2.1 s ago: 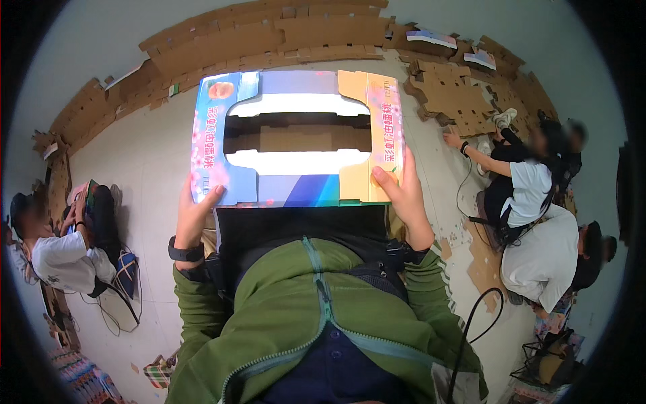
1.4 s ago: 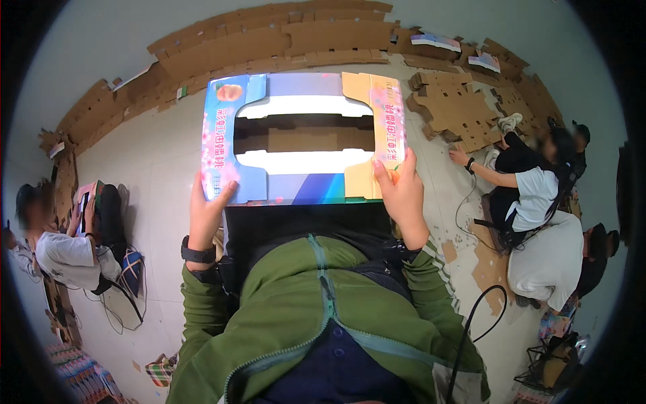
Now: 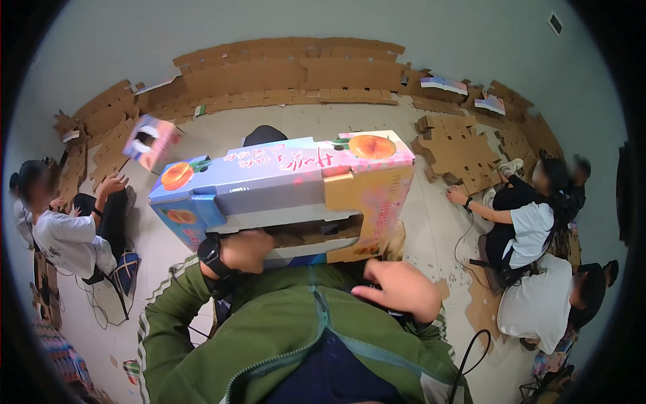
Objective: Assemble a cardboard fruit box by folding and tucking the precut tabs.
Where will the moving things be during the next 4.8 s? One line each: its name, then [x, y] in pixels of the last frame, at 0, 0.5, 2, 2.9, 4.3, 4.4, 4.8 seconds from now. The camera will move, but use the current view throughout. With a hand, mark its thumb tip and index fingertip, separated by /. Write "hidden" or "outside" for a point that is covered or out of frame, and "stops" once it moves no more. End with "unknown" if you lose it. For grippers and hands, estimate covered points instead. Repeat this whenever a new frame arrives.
colorful cardboard peach box: [283, 200] [305, 214] [417, 153] [399, 168] [422, 180] stops
colorful cardboard peach box: [151, 143] [151, 143] [151, 143] [274, 119] [278, 208] [278, 204] [281, 195]
left hand: [254, 261]/[274, 250] [281, 241]/[291, 223] [239, 168]/[235, 162] [257, 165]/[249, 150] [257, 255]/[261, 243] [257, 265]/[266, 255] [257, 257]/[269, 248]
right hand: [358, 289]/[371, 269] [326, 277]/[326, 235] [415, 165]/[421, 155] [400, 176]/[406, 171] [341, 269]/[336, 261] [343, 271]/[333, 259] [336, 261]/[321, 241]

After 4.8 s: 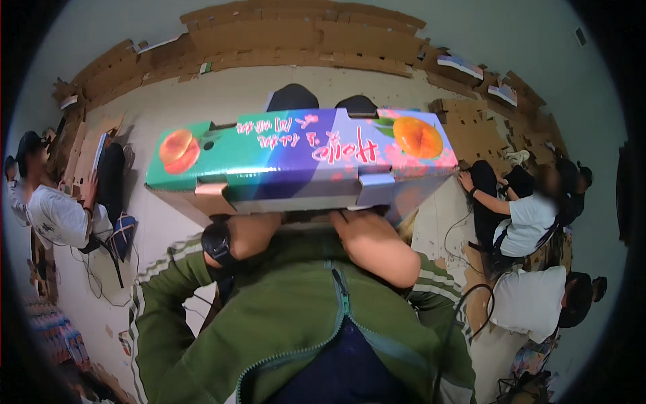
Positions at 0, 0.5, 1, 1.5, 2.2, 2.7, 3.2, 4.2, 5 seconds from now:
colorful cardboard peach box: [301, 166] [300, 161] [300, 159] [315, 158] [321, 158] [329, 150] [339, 137] [333, 141] [330, 135]
left hand: [265, 227]/[278, 217] [262, 230]/[281, 214] [265, 236]/[283, 210] [262, 226]/[283, 196] [248, 176]/[266, 151] [241, 149]/[256, 121] [231, 128]/[252, 106] [245, 135]/[258, 110] [361, 214]/[382, 172]
right hand: [350, 237]/[336, 215] [348, 232]/[326, 208] [347, 227]/[323, 209] [349, 223]/[331, 200] [351, 231]/[340, 202] [347, 227]/[336, 204] [344, 221]/[331, 206] [418, 242]/[429, 216] [405, 171]/[437, 141]

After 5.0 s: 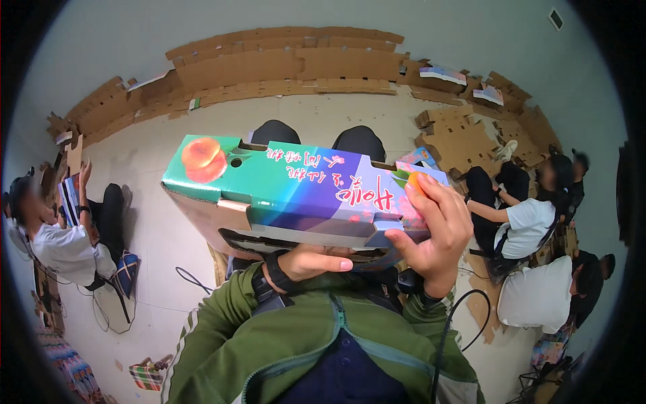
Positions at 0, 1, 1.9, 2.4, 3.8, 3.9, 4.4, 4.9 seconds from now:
colorful cardboard peach box: [308, 200] [305, 199] [302, 204] [301, 205] [303, 200] [307, 193] [314, 164] [394, 115]
left hand: [345, 267]/[364, 221] [340, 253]/[365, 214] [338, 263]/[361, 218] [333, 257]/[355, 211] [344, 274]/[363, 236] [321, 281]/[340, 254] [194, 175]/[199, 178] [201, 180]/[195, 183]
right hand: [383, 228]/[414, 192] [380, 228]/[413, 193] [380, 228]/[409, 198] [381, 219]/[408, 194] [399, 170]/[418, 158] [392, 170]/[414, 153] [354, 234]/[362, 181] [408, 152]/[425, 129]

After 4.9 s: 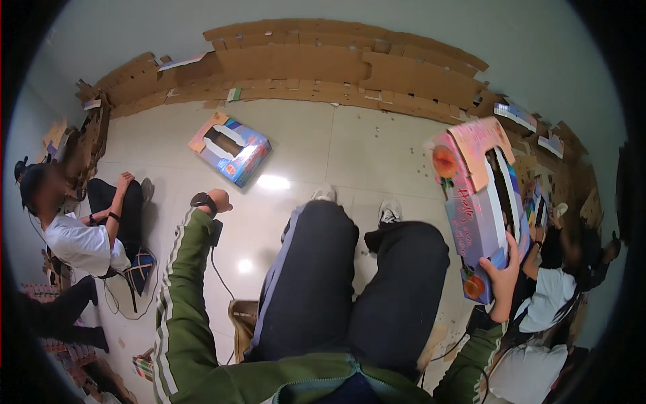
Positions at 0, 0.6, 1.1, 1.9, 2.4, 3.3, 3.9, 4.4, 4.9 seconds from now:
colorful cardboard peach box: [481, 207] [446, 214] [455, 208] [473, 235] stops
colorful cardboard peach box: [229, 147] [235, 146] [260, 177] [296, 130] [355, 391] [358, 306] [343, 326] [346, 378] [346, 380]
left hand: [230, 207]/[223, 208] [245, 171]/[236, 158] [269, 211]/[261, 198] [345, 232]/[325, 186] [420, 386]/[437, 368] [377, 351]/[400, 314] [394, 358]/[372, 343] [367, 391]/[375, 365] [350, 393]/[367, 373]
right hand: [481, 261]/[507, 234] [446, 244]/[461, 235] [451, 226]/[466, 225] [471, 277]/[477, 272] [422, 375]/[482, 346] [402, 349]/[430, 325] [415, 342]/[430, 334] [400, 372]/[417, 374] [399, 372]/[407, 375]

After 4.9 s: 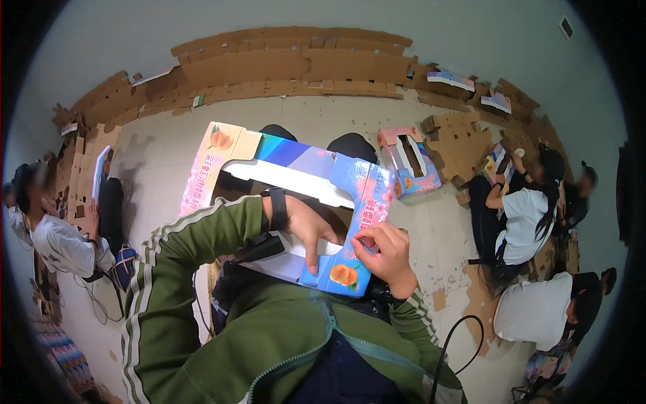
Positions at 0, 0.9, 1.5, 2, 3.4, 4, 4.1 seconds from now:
colorful cardboard peach box: [288, 205] [284, 206] [297, 205] [298, 211] [306, 198] [291, 197] [292, 197]
left hand: [313, 275]/[331, 266] [329, 283]/[346, 254] [231, 242]/[244, 211] [234, 258]/[240, 235] [261, 217]/[253, 180] [226, 186]/[241, 165] [223, 187]/[240, 163]
right hand: [355, 240]/[363, 238] [344, 226]/[357, 170] [366, 189]/[358, 157] [352, 206]/[348, 167] [358, 209]/[369, 159] [352, 228]/[357, 185] [352, 228]/[356, 185]

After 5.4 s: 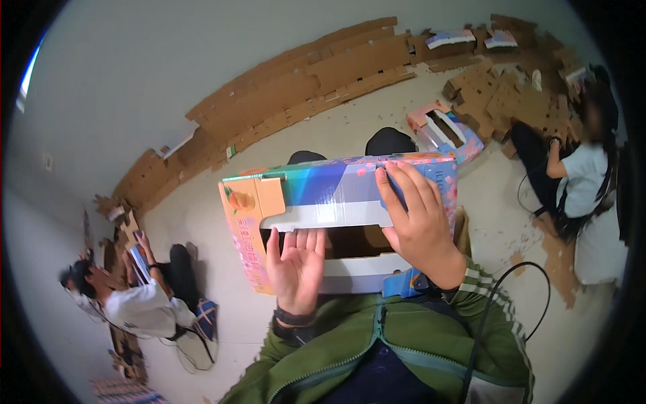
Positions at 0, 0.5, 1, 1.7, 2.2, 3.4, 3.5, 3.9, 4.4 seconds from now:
colorful cardboard peach box: [338, 224] [343, 225] [331, 223] [332, 227] [333, 220] [412, 105] [433, 104] [461, 115] [443, 123]
left hand: [271, 232]/[292, 212] [262, 230]/[267, 206] [249, 226]/[263, 198] [261, 222]/[268, 200] [305, 260]/[309, 251] [329, 221]/[303, 191] [328, 222]/[303, 193] [326, 220]/[302, 198] [281, 176]/[278, 177]
right hand: [394, 221]/[382, 173] [395, 217]/[381, 177] [393, 230]/[372, 197] [394, 227]/[368, 186] [383, 263]/[371, 217] [434, 128]/[447, 113] [446, 128]/[461, 115] [466, 132]/[479, 125] [444, 142]/[454, 131]

